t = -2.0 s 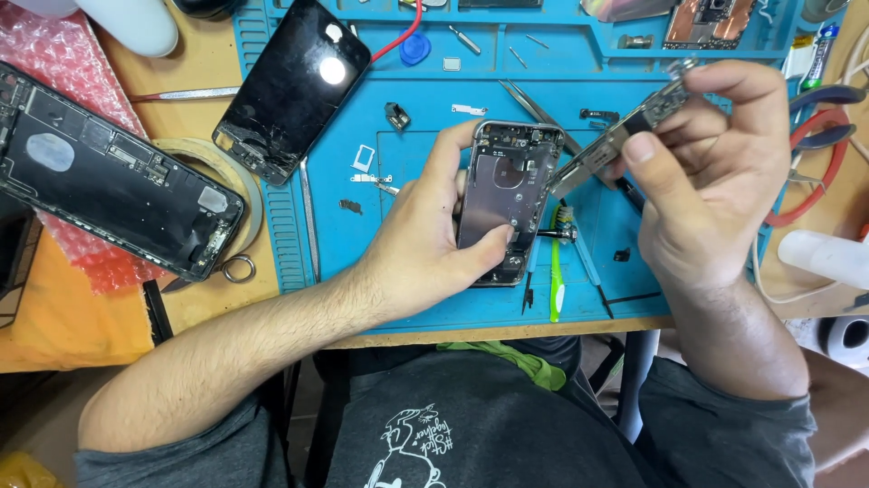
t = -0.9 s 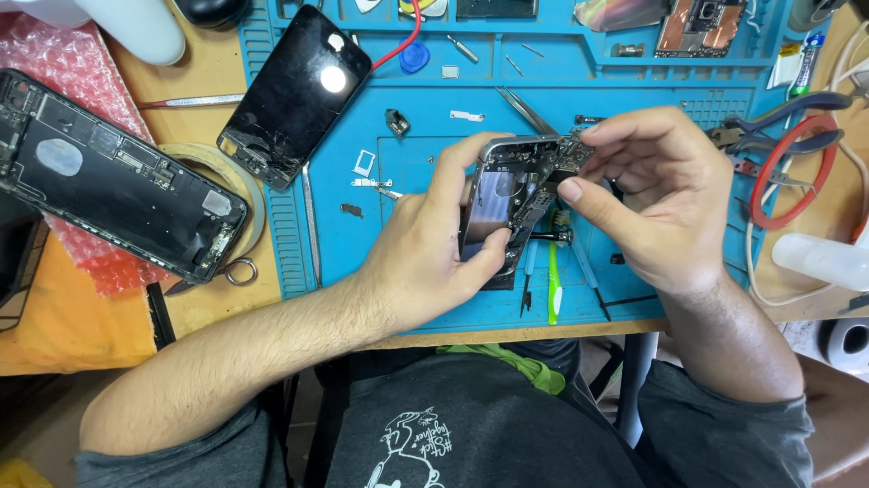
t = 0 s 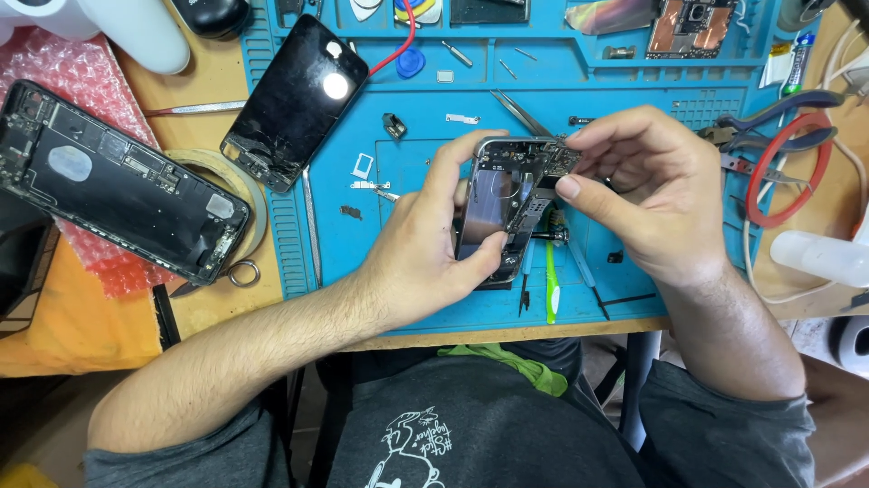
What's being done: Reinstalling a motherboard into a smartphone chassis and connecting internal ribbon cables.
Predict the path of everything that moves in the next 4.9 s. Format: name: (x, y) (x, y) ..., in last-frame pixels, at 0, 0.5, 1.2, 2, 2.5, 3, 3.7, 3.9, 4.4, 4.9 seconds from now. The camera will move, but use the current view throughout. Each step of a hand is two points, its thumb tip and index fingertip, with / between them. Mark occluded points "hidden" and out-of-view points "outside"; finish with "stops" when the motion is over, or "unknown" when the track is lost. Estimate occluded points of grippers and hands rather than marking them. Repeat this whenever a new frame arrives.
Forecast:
small silver smartphone chassis: (504, 209) (505, 210) (504, 210) (483, 239) (493, 239) (491, 248) (487, 248) (487, 250) (489, 249) (498, 244)
narrow phone motherboard: (539, 194) (537, 199) (531, 203) (510, 227) (516, 227) (517, 239) stops
left hand: (496, 239)/(497, 138) (494, 239)/(501, 137) (493, 234)/(500, 137) (487, 215)/(500, 155) (487, 219)/(500, 144) (489, 222)/(502, 142) (487, 219)/(500, 140) (488, 220)/(500, 141) (492, 221)/(503, 144) (498, 222)/(507, 140)
right hand: (556, 183)/(577, 143) (554, 185)/(570, 147) (544, 188)/(560, 156) (524, 203)/(535, 179) (527, 201)/(539, 176) (526, 210)/(539, 193) (532, 215)/(545, 202) (532, 218)/(542, 201) (521, 211)/(535, 198) (519, 207)/(529, 197)

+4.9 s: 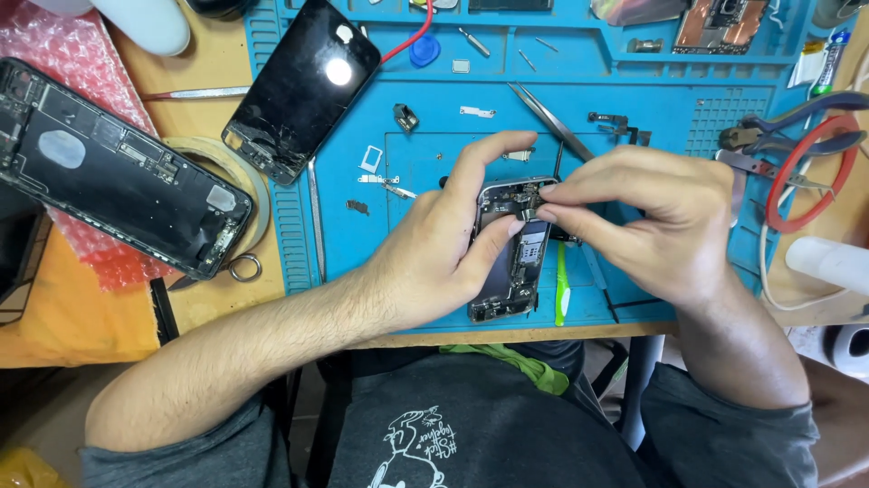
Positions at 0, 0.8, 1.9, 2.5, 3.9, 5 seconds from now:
small silver smartphone chassis: (513, 247) (514, 256) (507, 255) (508, 240) (493, 269) (501, 267)
narrow phone motherboard: (534, 237) (538, 245) (532, 247) (539, 233) (521, 262) (524, 260)
left hand: (514, 223)/(527, 138) (511, 221)/(534, 144) (509, 222)/(536, 155) (516, 234)/(530, 164) (505, 208)/(530, 157) (517, 217)/(528, 165)
right hand: (537, 209)/(548, 199) (545, 214)/(557, 208) (550, 227)/(563, 215) (554, 227)/(575, 214) (538, 238)/(555, 231) (534, 235)/(538, 200)

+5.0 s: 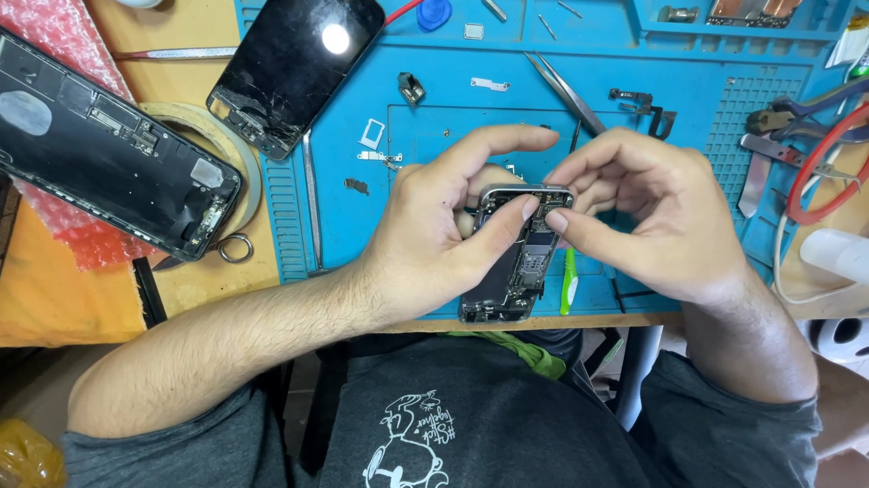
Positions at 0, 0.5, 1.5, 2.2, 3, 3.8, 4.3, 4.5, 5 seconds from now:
small silver smartphone chassis: (513, 255) (518, 257) (524, 263) (519, 262) (526, 267) (518, 268) (524, 266) (524, 271) (520, 275)
left hand: (534, 202)/(548, 144) (537, 208)/(553, 147) (537, 216)/(552, 145) (535, 211)/(541, 145) (515, 206)/(546, 141) (540, 215)/(544, 135) (529, 207)/(541, 135) (534, 209)/(539, 135) (535, 214)/(540, 137)
right hand: (549, 221)/(555, 183) (551, 221)/(551, 189) (553, 230)/(551, 189) (547, 221)/(547, 182) (550, 214)/(546, 183) (539, 218)/(534, 192) (546, 211)/(541, 182) (545, 212)/(541, 180) (542, 216)/(534, 189)

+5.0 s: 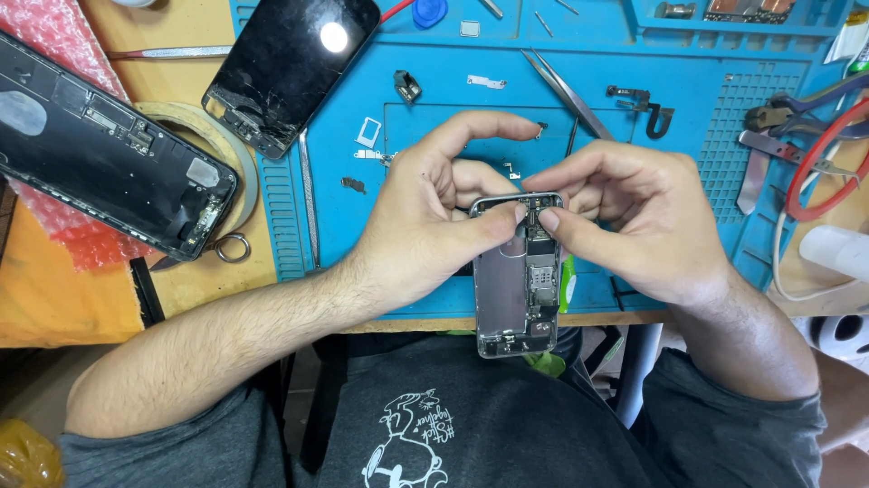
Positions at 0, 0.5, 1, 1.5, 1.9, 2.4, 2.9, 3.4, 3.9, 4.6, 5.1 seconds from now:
small silver smartphone chassis: (517, 274) (520, 263) (512, 264) (510, 255) (562, 267) (573, 269) (556, 260) (531, 234) (523, 234) (520, 249) (517, 257)
narrow phone motherboard: (542, 262) (542, 256) (536, 258) (533, 246) (572, 251) (582, 254) (572, 241) (556, 229) (546, 229) (544, 241) (541, 245)
left hand: (532, 213)/(537, 136) (517, 210)/(541, 146) (537, 217)/(535, 156) (521, 197)/(513, 144) (522, 210)/(538, 131) (540, 240)/(555, 150) (520, 218)/(555, 141) (513, 196)/(535, 160) (522, 197)/(531, 175) (520, 195)/(526, 190) (529, 196)/(527, 192)
right hand: (540, 215)/(531, 188) (544, 216)/(540, 185) (536, 221)/(537, 189) (535, 226)/(532, 166) (580, 213)/(571, 141) (594, 218)/(573, 146) (581, 209)/(574, 137) (559, 208)/(578, 142) (548, 216)/(572, 154) (540, 223)/(555, 162) (536, 227)/(540, 163)

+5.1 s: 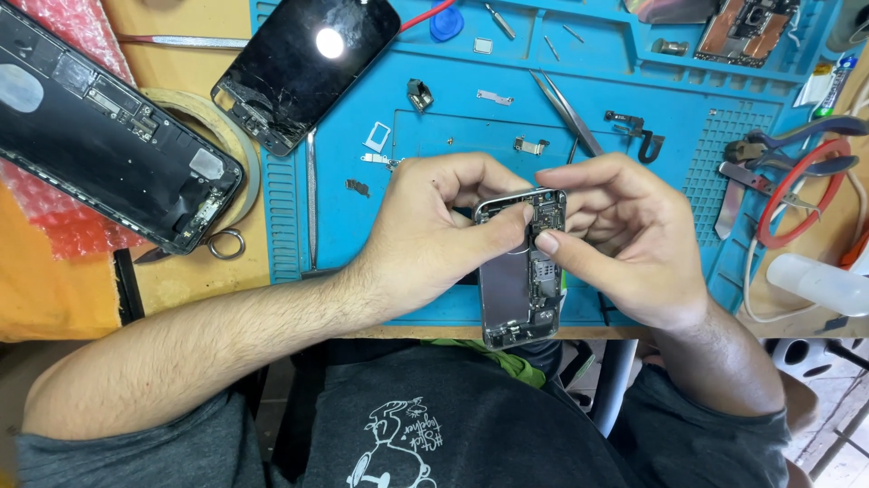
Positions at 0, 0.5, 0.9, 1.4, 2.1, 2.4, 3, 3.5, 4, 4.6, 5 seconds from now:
small silver smartphone chassis: (521, 268) (531, 261) (532, 261) (527, 268) (529, 271) (535, 280) (538, 279) (537, 283) (533, 281) (550, 288) (542, 281)
narrow phone motherboard: (545, 258) (556, 259) (558, 259) (553, 262) (551, 258) (556, 262) (561, 267) (563, 272) (556, 268) (569, 271) (565, 269)
left hand: (539, 210)/(535, 206) (549, 222)/(550, 216) (548, 226)/(544, 218) (542, 219)/(534, 220) (537, 217)/(539, 208) (538, 212)/(537, 208) (536, 210)/(541, 211) (542, 226)/(543, 220) (532, 221)/(552, 207) (535, 209)/(551, 192) (543, 231)/(558, 209)
right hand: (539, 240)/(546, 179) (544, 251)/(573, 194) (545, 251)/(571, 192) (543, 251)/(557, 186) (552, 244)/(560, 172) (555, 247)/(562, 174) (554, 255)/(574, 179) (556, 265)/(574, 187) (550, 264)/(571, 187) (560, 268)/(569, 183) (554, 267)/(563, 189)

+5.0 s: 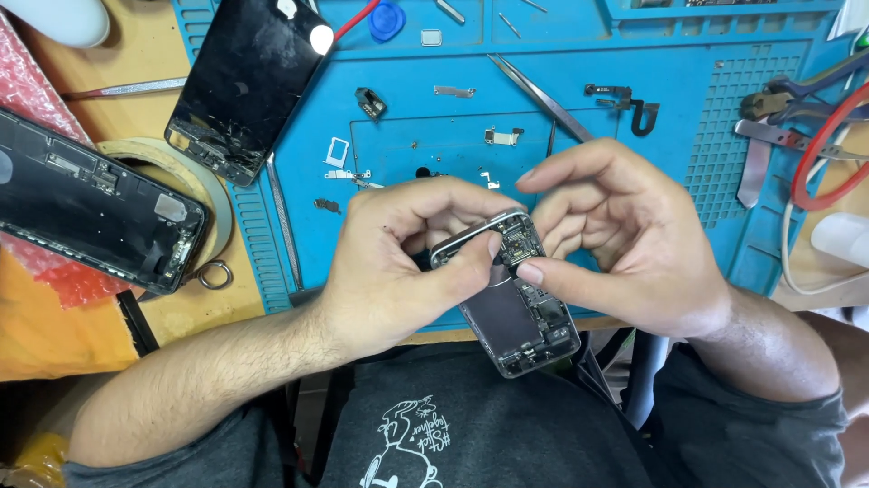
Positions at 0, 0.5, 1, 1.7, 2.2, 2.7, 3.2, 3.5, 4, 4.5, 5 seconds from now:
small silver smartphone chassis: (508, 293) (510, 303) (508, 250) (495, 229) (494, 227) (490, 234) (493, 236) (488, 238) (475, 237) (470, 210) (472, 210)
narrow phone motherboard: (532, 278) (532, 284) (536, 243) (513, 233) (515, 229) (512, 234) (516, 234) (515, 235) (503, 233) (504, 210) (503, 210)
left hand: (501, 241)/(518, 213) (502, 239)/(513, 217) (479, 219)/(471, 156) (486, 234)/(475, 253) (480, 224)/(470, 241) (476, 224)/(494, 192) (476, 224)/(496, 180) (473, 219)/(490, 174) (475, 203)/(460, 131) (511, 229)/(481, 194) (501, 224)/(478, 196)
right hand: (525, 273)/(526, 188) (527, 269)/(524, 183) (535, 225)/(558, 146) (520, 219)/(559, 174) (517, 232)/(563, 179) (521, 248)/(555, 181) (522, 248)/(557, 180) (514, 255)/(546, 181) (512, 266)/(540, 177) (510, 239)/(545, 169) (528, 245)/(605, 154)

